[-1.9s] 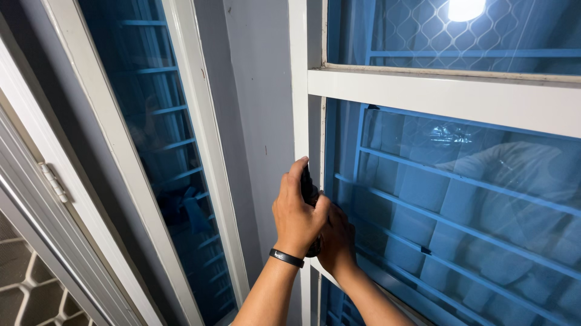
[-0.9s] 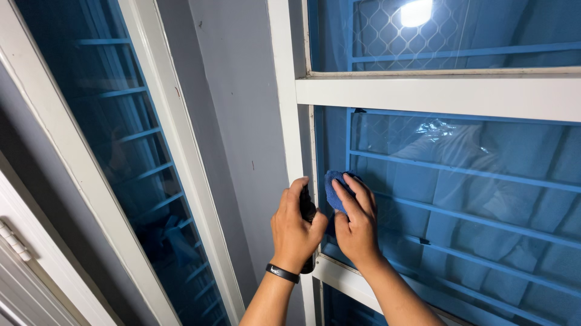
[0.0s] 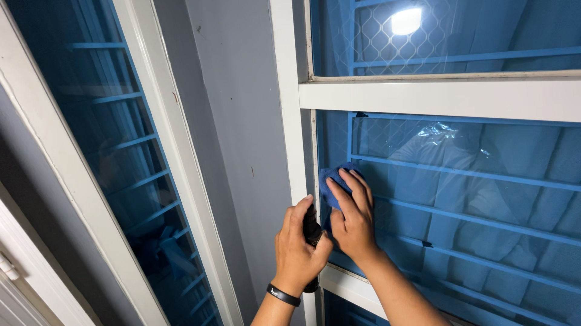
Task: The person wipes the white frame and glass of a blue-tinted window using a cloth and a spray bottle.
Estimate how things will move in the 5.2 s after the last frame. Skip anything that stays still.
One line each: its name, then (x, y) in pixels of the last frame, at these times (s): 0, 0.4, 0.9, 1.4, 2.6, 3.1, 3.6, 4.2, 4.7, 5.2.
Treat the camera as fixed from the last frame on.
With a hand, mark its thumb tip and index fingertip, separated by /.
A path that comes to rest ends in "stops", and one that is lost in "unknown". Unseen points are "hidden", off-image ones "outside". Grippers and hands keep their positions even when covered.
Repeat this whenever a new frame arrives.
black spray bottle: (310, 246) (304, 217) (291, 216) (291, 220) (293, 217) (296, 224) (294, 229) (291, 213) (294, 218) (293, 220)
blue cloth: (338, 183) (307, 138) (300, 139) (300, 144) (301, 141) (304, 150) (303, 157) (298, 136) (302, 145) (301, 146)
left hand: (323, 233)/(308, 196) (315, 204)/(308, 156) (303, 207)/(300, 156) (305, 207)/(302, 158) (307, 204)/(299, 156) (309, 213)/(301, 172) (306, 219)/(300, 176) (304, 203)/(294, 157) (305, 208)/(297, 166) (306, 208)/(295, 162)
right hand: (340, 207)/(331, 179) (300, 161)/(290, 138) (284, 167)/(280, 141) (283, 170)/(280, 145) (285, 165)/(282, 143) (287, 174)/(283, 153) (289, 179)/(283, 162) (282, 162)/(274, 142) (284, 169)/(277, 151) (281, 166)/(285, 141)

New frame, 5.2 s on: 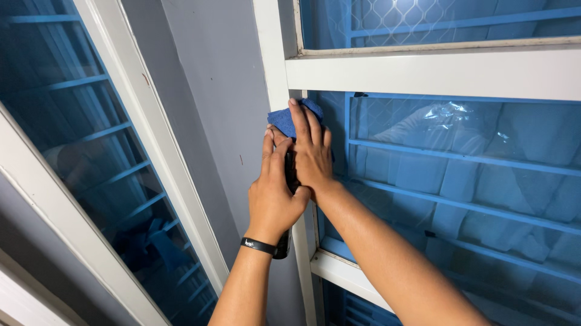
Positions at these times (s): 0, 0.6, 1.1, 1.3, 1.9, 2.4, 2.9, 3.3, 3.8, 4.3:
black spray bottle: (285, 203) (290, 206) (290, 215) (291, 219) (289, 212) (289, 221) (288, 234) stops
blue cloth: (294, 119) (298, 127) (300, 136) (300, 141) (300, 136) (298, 141) (296, 159) (298, 158) (298, 164) (300, 166)
left hand: (299, 189)/(287, 138) (302, 194)/(289, 151) (304, 203)/(293, 156) (304, 206)/(292, 161) (304, 199)/(294, 153) (303, 208)/(292, 164) (301, 220)/(291, 178) (302, 219)/(292, 174) (303, 224)/(292, 182) (304, 224)/(293, 181)
right hand: (271, 143)/(275, 113) (277, 152)/(268, 136) (278, 160)/(271, 142) (278, 167)/(272, 147) (280, 162)/(272, 141) (279, 166)/(269, 146) (277, 182)/(269, 163) (277, 185)/(271, 163) (281, 185)/(272, 171) (281, 189)/(275, 171)

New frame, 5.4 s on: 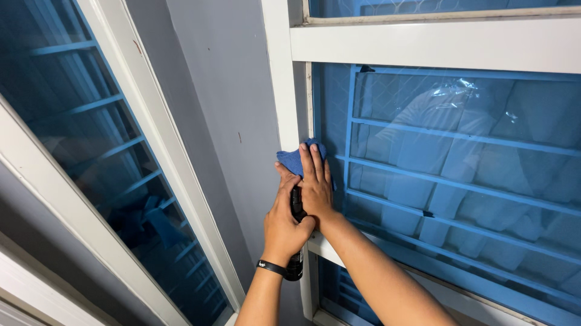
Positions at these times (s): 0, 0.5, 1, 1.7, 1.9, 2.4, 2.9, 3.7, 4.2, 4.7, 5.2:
black spray bottle: (294, 234) (292, 234) (292, 233) (293, 243) (295, 246) (299, 255) (300, 265) (302, 278) (309, 299) (308, 310) (308, 310)
blue cloth: (302, 160) (300, 166) (301, 160) (301, 176) (303, 176) (307, 186) (307, 197) (308, 213) (312, 228) (326, 242) (329, 244)
left hand: (306, 219)/(296, 177) (304, 221)/(294, 183) (305, 220)/(295, 178) (306, 230)/(296, 190) (307, 232)/(298, 191) (311, 242)/(300, 203) (313, 252)/(303, 211) (313, 262)/(302, 227) (319, 277)/(304, 242) (320, 287)/(310, 253) (321, 286)/(310, 254)
right hand: (283, 182)/(275, 165) (283, 187)/(275, 171) (280, 186)/(274, 165) (284, 199)/(277, 180) (285, 199)/(278, 180) (288, 210)/(282, 191) (291, 220)/(285, 201) (293, 235)/(284, 218) (298, 249)/(288, 233) (314, 260)/(316, 248) (317, 265)/(316, 250)

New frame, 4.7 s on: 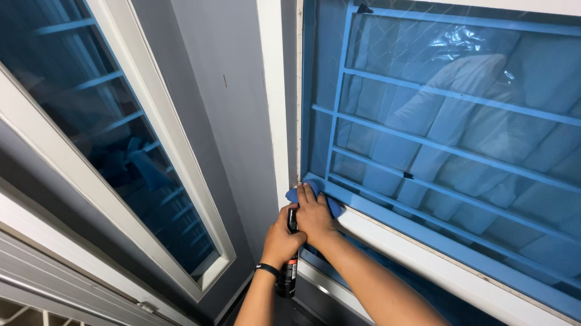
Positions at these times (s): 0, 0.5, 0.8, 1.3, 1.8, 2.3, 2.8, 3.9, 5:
black spray bottle: (289, 254) (289, 255) (299, 262) (338, 293) (350, 304) (329, 288) (299, 269) (284, 249) (206, 220)
blue cloth: (311, 197) (314, 200) (325, 205) (354, 224) (370, 233) (351, 224) (326, 210) (302, 198) hidden
left hand: (302, 235)/(295, 205) (302, 235)/(295, 207) (314, 242)/(307, 214) (354, 270)/(340, 238) (370, 282)/(355, 245) (343, 267)/(332, 235) (314, 249)/(306, 219) (291, 234)/(269, 213) (214, 200)/(177, 187)
right hand: (299, 213)/(301, 202) (301, 218)/(301, 205) (313, 223)/(312, 211) (345, 245)/(341, 233) (359, 253)/(355, 241) (340, 245)/(338, 233) (313, 229)/(314, 219) (293, 206)/(276, 190) (217, 237)/(216, 211)

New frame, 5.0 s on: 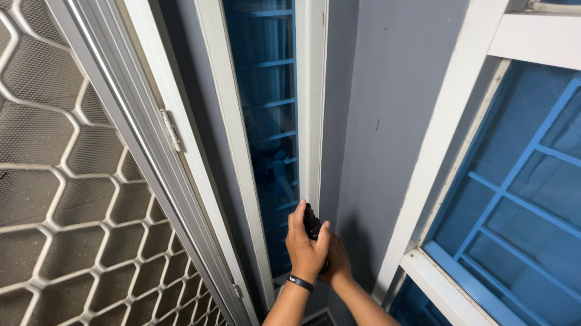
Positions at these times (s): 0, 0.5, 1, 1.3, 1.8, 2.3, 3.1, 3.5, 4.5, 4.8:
black spray bottle: (315, 239) (298, 226) (288, 221) (291, 214) (295, 211) (299, 211) (299, 203) (298, 195) (266, 214) (270, 217)
blue cloth: hidden (315, 220) (316, 195) (313, 183) (315, 177) (313, 177) (308, 186) (301, 187) (259, 182) (258, 184)
left hand: (327, 224)/(303, 200) (309, 217)/(292, 191) (299, 205)/(280, 183) (299, 199)/(282, 178) (300, 196)/(285, 177) (306, 199)/(292, 176) (307, 194)/(292, 169) (305, 186)/(288, 162) (271, 212)/(253, 179) (275, 215)/(262, 181)
right hand: (312, 257)/(319, 234) (304, 235)/(313, 215) (305, 210)/(308, 191) (303, 198)/(304, 179) (306, 193)/(306, 174) (306, 192)/(305, 174) (301, 199)/(300, 184) (288, 209)/(299, 184) (253, 204)/(255, 181) (253, 203)/(253, 180)

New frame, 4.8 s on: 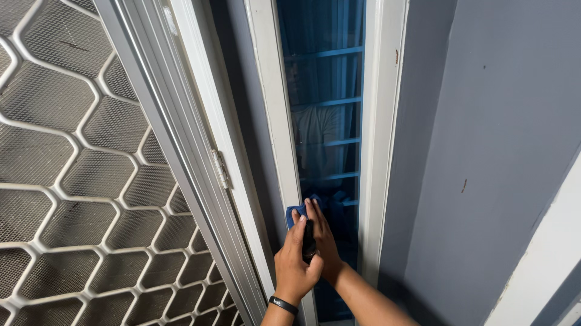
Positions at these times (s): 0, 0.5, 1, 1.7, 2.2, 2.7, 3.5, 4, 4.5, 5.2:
black spray bottle: (307, 255) (296, 249) (294, 249) (296, 245) (302, 243) (305, 235) (307, 235) (303, 230) (308, 230) (310, 241)
blue cloth: (300, 214) (291, 201) (290, 204) (289, 195) (295, 196) (299, 188) (301, 187) (295, 182) (301, 184) (305, 196)
left hand: (313, 254)/(302, 214) (302, 247)/(287, 207) (302, 251)/(287, 211) (304, 242)/(287, 203) (310, 242)/(295, 201) (313, 234)/(297, 195) (314, 236)/(303, 194) (311, 230)/(298, 187) (318, 231)/(304, 191) (319, 239)/(302, 203)
right hand: (292, 234)/(295, 209) (281, 222)/(282, 197) (283, 222)/(281, 200) (282, 216)/(279, 191) (286, 219)/(286, 193) (288, 208)/(287, 184) (290, 212)/(290, 186) (288, 204)/(286, 178) (295, 204)/(289, 181) (296, 221)/(294, 197)

